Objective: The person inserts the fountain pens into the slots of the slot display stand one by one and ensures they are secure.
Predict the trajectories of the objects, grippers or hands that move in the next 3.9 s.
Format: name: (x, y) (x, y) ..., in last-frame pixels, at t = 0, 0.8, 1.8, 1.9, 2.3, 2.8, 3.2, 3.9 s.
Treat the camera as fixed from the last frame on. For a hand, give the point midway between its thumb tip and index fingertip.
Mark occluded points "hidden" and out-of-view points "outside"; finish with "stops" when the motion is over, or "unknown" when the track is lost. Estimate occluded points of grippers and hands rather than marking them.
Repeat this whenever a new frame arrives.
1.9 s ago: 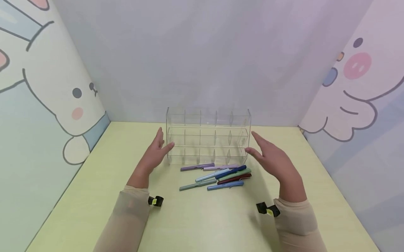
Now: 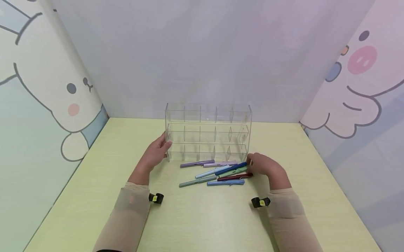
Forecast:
mint green fountain pen: (234, 172) (233, 170) (231, 160) (229, 158) (228, 149) (226, 142) (227, 131) (224, 115)
right hand: (249, 169) (250, 164) (241, 151) (241, 149) (241, 141) (241, 134) (242, 124) (241, 106)

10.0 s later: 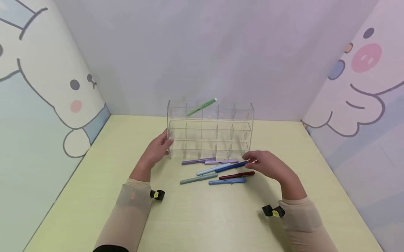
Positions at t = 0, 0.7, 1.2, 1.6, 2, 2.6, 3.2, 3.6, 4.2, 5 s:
dark red fountain pen: (237, 176) (236, 176) (237, 175) (236, 174) (236, 170) (235, 159) (236, 161) (242, 151) (244, 140) (245, 114)
right hand: (245, 165) (248, 177) (248, 177) (249, 176) (249, 173) (246, 166) (246, 159) (251, 147) (255, 129) (256, 102)

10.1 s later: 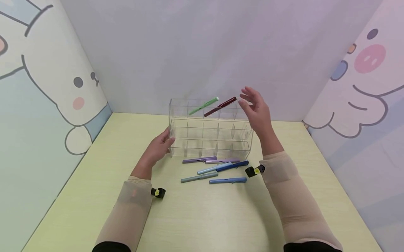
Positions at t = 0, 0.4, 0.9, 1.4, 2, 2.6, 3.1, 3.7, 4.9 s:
sky blue fountain pen: (228, 181) (228, 181) (228, 181) (228, 181) (228, 181) (228, 180) (228, 180) (228, 178) (237, 171)
right hand: (243, 93) (247, 103) (250, 121) (245, 145) (244, 172) (241, 183) (242, 184) (242, 179) (243, 167)

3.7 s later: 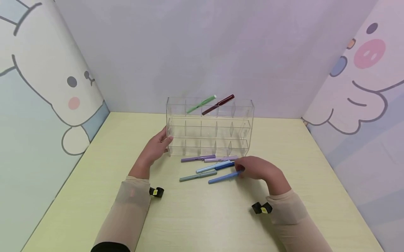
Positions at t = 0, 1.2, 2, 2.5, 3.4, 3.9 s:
sky blue fountain pen: (227, 177) (235, 169) (241, 152) (245, 141) (253, 97) (251, 93)
right hand: (241, 177) (241, 166) (247, 145) (255, 129) (268, 83) (266, 79)

